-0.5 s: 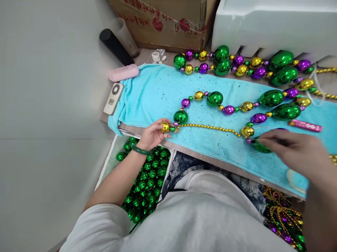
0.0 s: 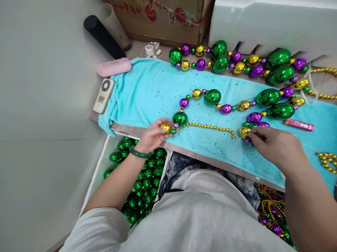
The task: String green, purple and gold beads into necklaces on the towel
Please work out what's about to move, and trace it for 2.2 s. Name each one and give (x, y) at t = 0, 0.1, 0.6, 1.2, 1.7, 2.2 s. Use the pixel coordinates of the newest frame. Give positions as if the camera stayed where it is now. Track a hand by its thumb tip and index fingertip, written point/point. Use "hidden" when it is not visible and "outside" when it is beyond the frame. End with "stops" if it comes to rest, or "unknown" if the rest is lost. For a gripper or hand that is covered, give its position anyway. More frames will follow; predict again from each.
large green, purple and gold bead strand: (212, 98) (212, 98) (215, 97) (221, 90) stops
small gold bead strand: (209, 127) (208, 126) (216, 127) (206, 127) (199, 127) (202, 126)
thin white thread: (244, 137) (244, 136) (279, 128) (273, 128) (273, 128) (232, 137)
left hand: (167, 129)/(170, 122) (166, 129)/(165, 120) (186, 126)/(189, 115) (193, 128)/(196, 119) (182, 130)/(186, 118) (173, 133)/(174, 121)
right hand: (253, 136)/(250, 135) (252, 137)/(250, 135) (229, 127)/(224, 127) (209, 127)/(207, 131) (211, 127)/(209, 130) (236, 124)/(230, 124)

